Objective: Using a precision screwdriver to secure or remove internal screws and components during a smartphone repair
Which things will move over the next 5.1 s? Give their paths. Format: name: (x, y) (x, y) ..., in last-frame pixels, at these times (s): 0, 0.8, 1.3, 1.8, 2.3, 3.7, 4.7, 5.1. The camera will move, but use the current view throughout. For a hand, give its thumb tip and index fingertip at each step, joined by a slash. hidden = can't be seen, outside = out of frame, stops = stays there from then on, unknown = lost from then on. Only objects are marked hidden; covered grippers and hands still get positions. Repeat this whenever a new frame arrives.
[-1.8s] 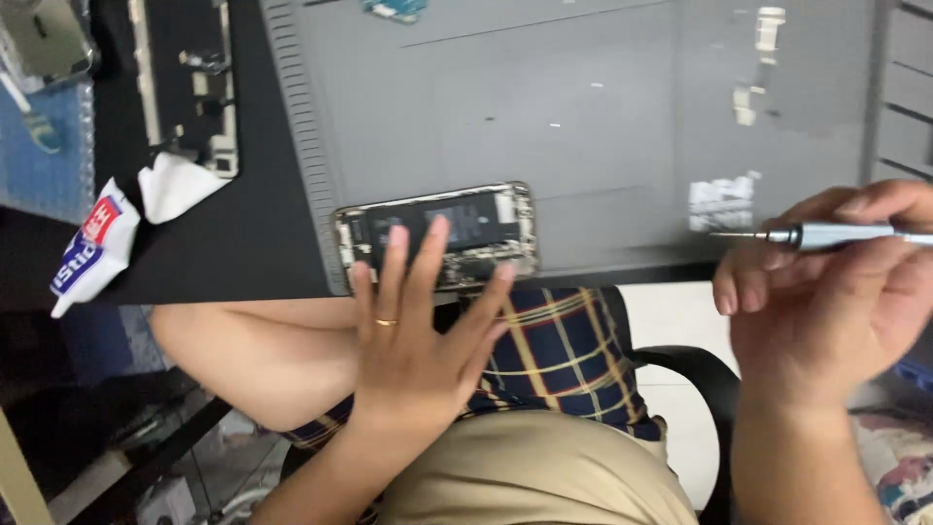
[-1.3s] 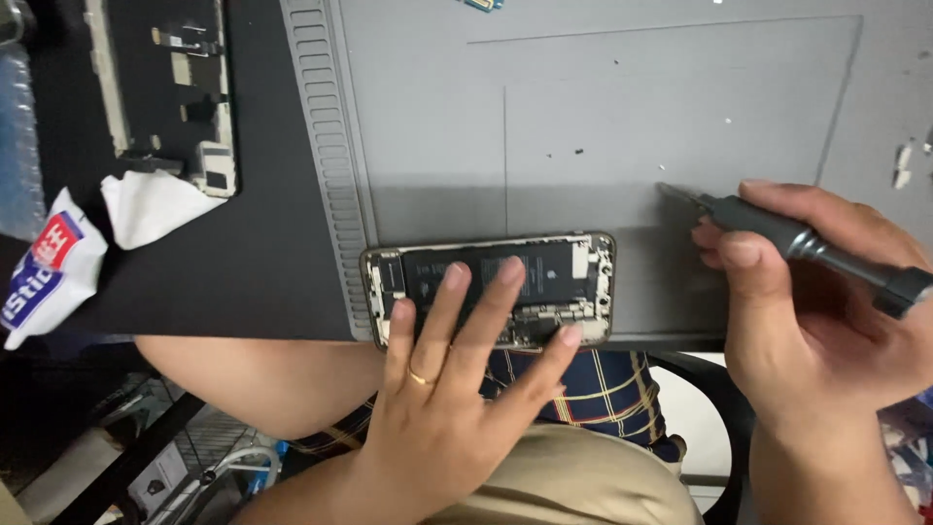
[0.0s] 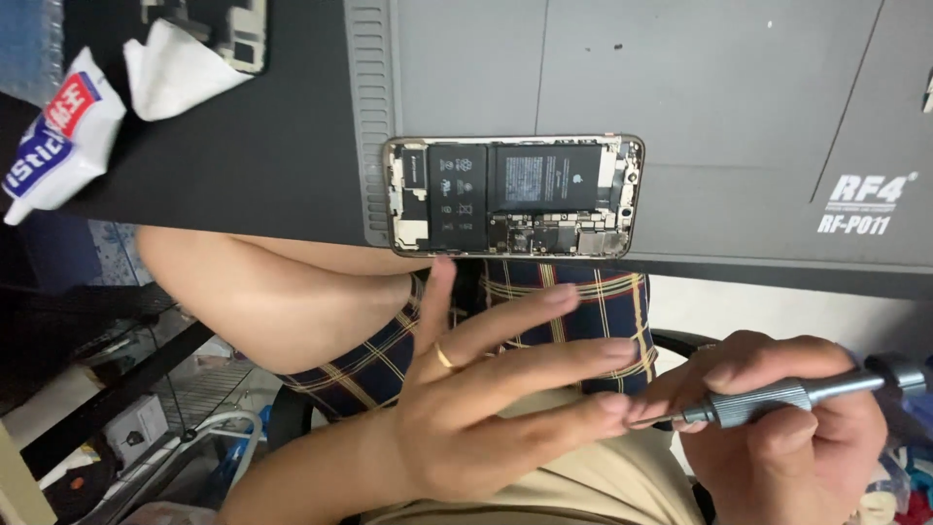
blue-gray precision screwdriver: (780, 398) (739, 426) (733, 436) (746, 403) (766, 298) (737, 281) (757, 318) (709, 351)
left hand: (634, 409)/(621, 409) (601, 393)/(595, 384) (595, 393)/(594, 391) (630, 401)/(575, 319) (591, 245)/(600, 209) (587, 244)/(574, 194) (585, 245)/(574, 269) (577, 322)/(580, 289)
right hand: (783, 431)/(723, 376) (768, 453)/(722, 396) (743, 450)/(690, 407) (782, 412)/(731, 375) (770, 275)/(765, 266) (708, 262)/(722, 251) (810, 341)/(751, 306) (737, 348)/(696, 335)

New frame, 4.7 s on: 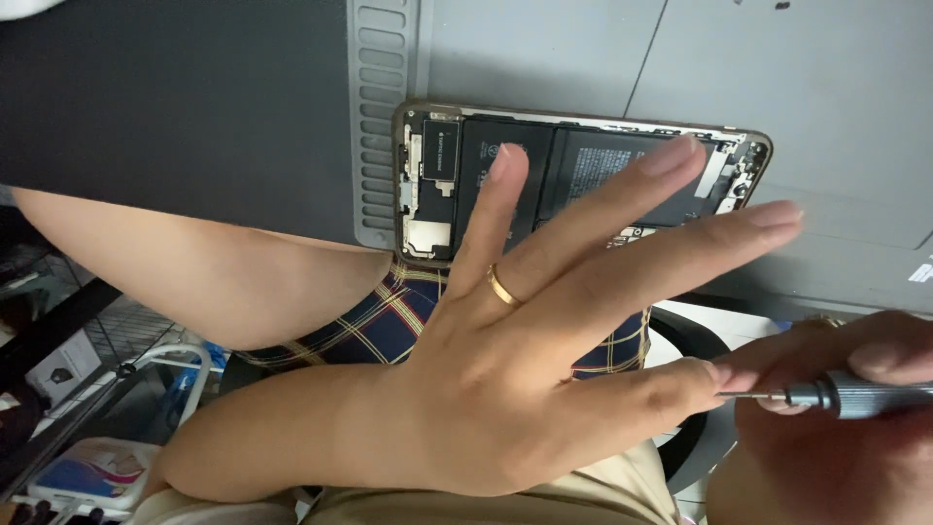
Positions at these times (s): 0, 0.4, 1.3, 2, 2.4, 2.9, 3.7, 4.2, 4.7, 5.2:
blue-gray precision screwdriver: (867, 397) (829, 456) (841, 413) (776, 403) (775, 410) (773, 409) (814, 482) (817, 422) (695, 334) (730, 345)
small metal shield plate: (679, 266) (679, 266) (679, 266) (679, 266) (679, 266) (679, 266) (679, 266) (679, 266) (653, 276) (671, 280)
left hand: (720, 323)/(690, 348) (661, 394)/(677, 358) (621, 330)/(591, 363) (611, 280)/(598, 291) (613, 268)/(632, 251) (628, 292)/(611, 277) (673, 403)/(658, 418) (527, 179)/(566, 230) outside/(534, 88) outside/(614, 48)
right hand: outside/(866, 383) (878, 464)/(809, 426) (813, 344)/(727, 329) (743, 394)/(730, 428) (740, 402)/(713, 384) (743, 412)/(744, 451) outside/(831, 461) (769, 365)/(735, 345) (671, 295)/(672, 279) (709, 316)/(696, 301)

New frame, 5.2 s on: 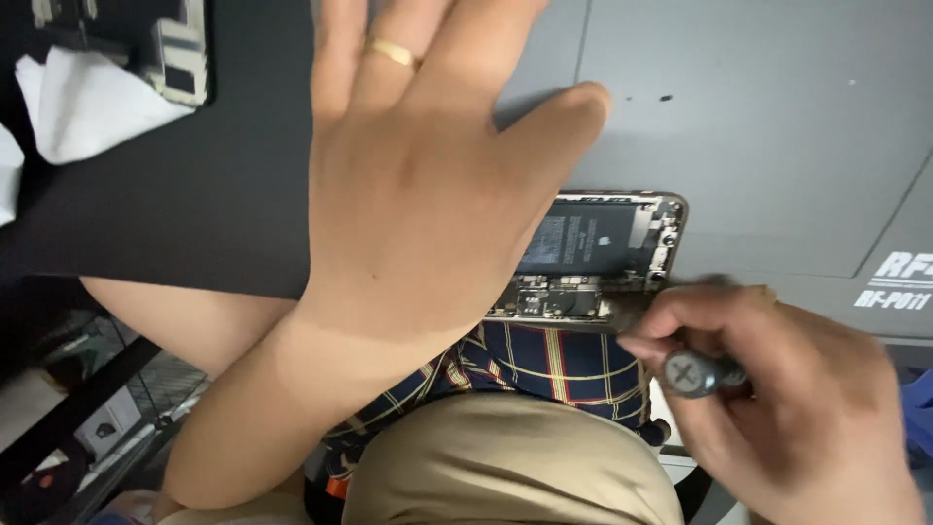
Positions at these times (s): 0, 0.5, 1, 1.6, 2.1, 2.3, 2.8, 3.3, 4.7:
blue-gray precision screwdriver: (697, 367) outside outside outside outside outside hidden hidden hidden
small metal shield plate: (627, 309) (786, 205) stops
left hand: (516, 73)/(524, 135) (589, 84)/(590, 100) (455, 252)/(400, 139) (454, 289)/(410, 166) (436, 295)/(405, 178) (445, 303)/(416, 183) (442, 288)/(422, 179) (430, 263)/(411, 176) (421, 258)/(416, 179)
right hand: (667, 341)/(653, 327) (867, 309)/(843, 271) outside outside outside outside outside outside outside

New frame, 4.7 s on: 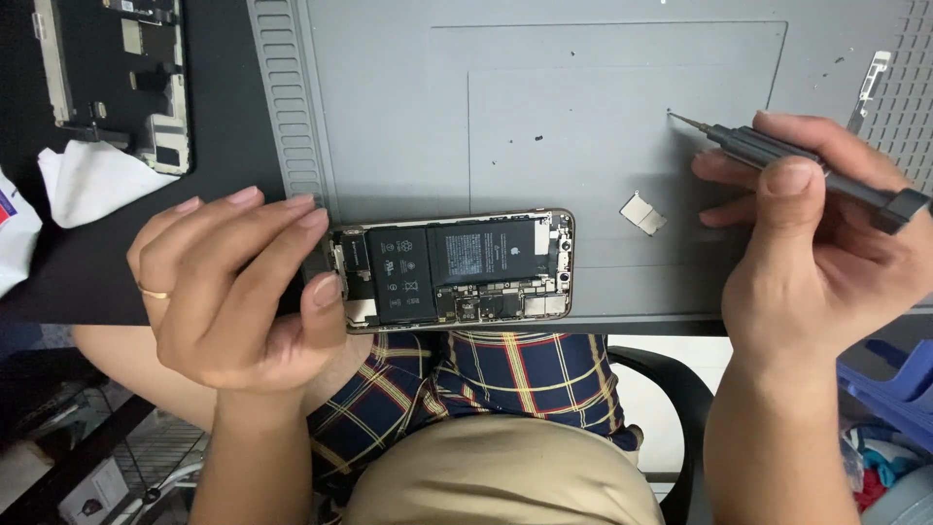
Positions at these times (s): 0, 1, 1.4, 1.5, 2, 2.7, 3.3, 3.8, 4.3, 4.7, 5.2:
dark gray ribbed screwdriver: (805, 171) (801, 170) (806, 179) (808, 202) (789, 393) (789, 414) (779, 410) (786, 387) (779, 289) (678, 240) (651, 228)
tiny silver screw: (669, 111) (670, 115) (675, 126) hidden hidden hidden hidden hidden (660, 276) (609, 240) (543, 194)
left hand: (321, 280)/(328, 224) (315, 275)/(325, 225) (359, 275)/(355, 244) (435, 290)/(423, 258) (632, 382)/(605, 374) (611, 384)/(594, 394) (632, 392)/(589, 394) (633, 387)/(583, 366) (485, 242)/(475, 252) (434, 318)/(396, 234) (432, 312)/(400, 229)
right hand: (797, 154)/(770, 125) (796, 155)/(777, 127) (810, 172)/(785, 141) (822, 212)/(792, 173) (873, 414)/(783, 368) (862, 415)/(779, 389) (865, 444)/(770, 381) (861, 402)/(781, 348) (832, 312)/(780, 271) (668, 245)/(664, 204) (647, 230)/(649, 200)

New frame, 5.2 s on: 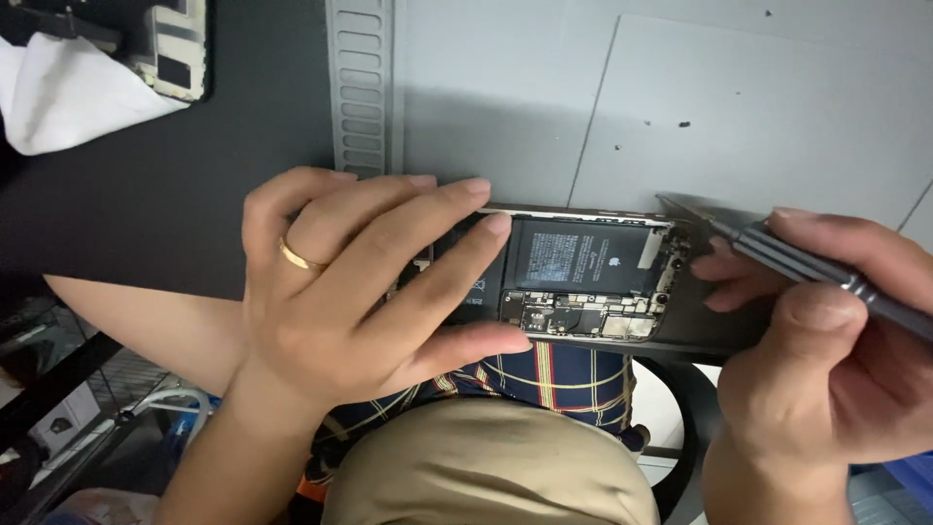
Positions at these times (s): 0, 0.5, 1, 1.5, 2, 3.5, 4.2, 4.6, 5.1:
opened smartphone: (522, 273) (522, 272) (522, 274) (522, 273) (523, 273) (502, 269) stops
dark gray ribbed screwdriver: (816, 271) (811, 269) (810, 271) (810, 269) (817, 266) (913, 352) (895, 332) (893, 335) (826, 388)
tiny silver screw: (657, 195) (655, 194) (653, 194) (655, 191) (657, 187) (750, 295) (753, 285) (751, 285) hidden
left hand: (531, 342)/(497, 226) (527, 335)/(494, 227) (525, 332)/(490, 229) (528, 332)/(493, 229) (529, 329)/(492, 229) (518, 340)/(486, 234) (513, 334)/(479, 234) (510, 339)/(477, 234) (535, 287)/(479, 221)
right hand: (837, 283)/(800, 229) (823, 282)/(794, 225) (816, 284)/(792, 227) (817, 282)/(794, 224) (823, 279)/(800, 220) outside/(894, 320) outside/(883, 316) outside/(879, 315) (876, 399)/(764, 360)

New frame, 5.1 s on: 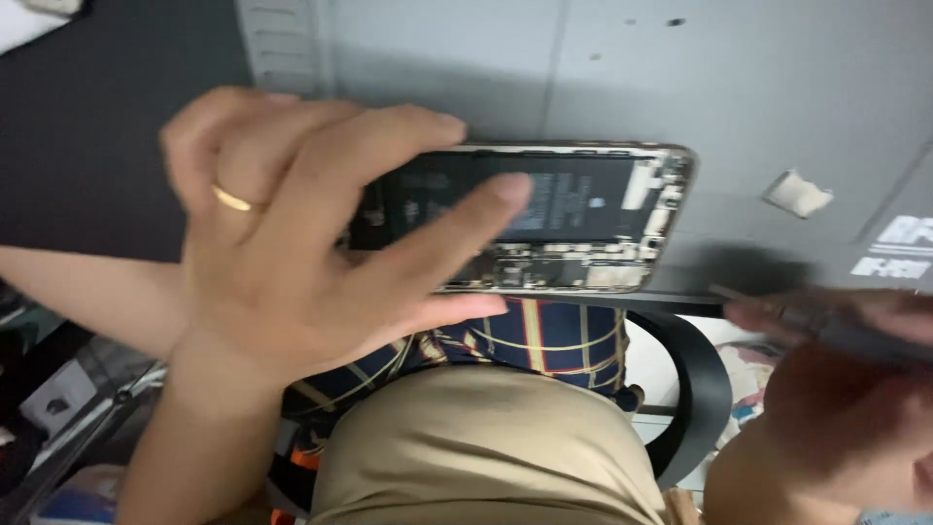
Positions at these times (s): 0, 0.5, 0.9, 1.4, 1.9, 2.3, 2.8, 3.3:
opened smartphone: (503, 217) (502, 250) (494, 250) (495, 250) (499, 244) (491, 246) stops
dark gray ribbed screwdriver: (853, 337) (758, 364) (749, 366) (744, 359) (753, 347) (706, 314) (714, 301) (716, 300)
left hand: (532, 231)/(465, 150) (532, 259)/(494, 237) (512, 255)/(500, 240) (528, 245)/(473, 220) (533, 244)/(461, 194) (526, 242)/(447, 196) stops
right hand: (911, 345)/(783, 310) (817, 342)/(742, 332) (791, 332)/(724, 325) (753, 319)/(708, 310) (725, 356)/(729, 303) (690, 352)/(703, 297) (693, 355)/(766, 331) (693, 336)/(721, 331)

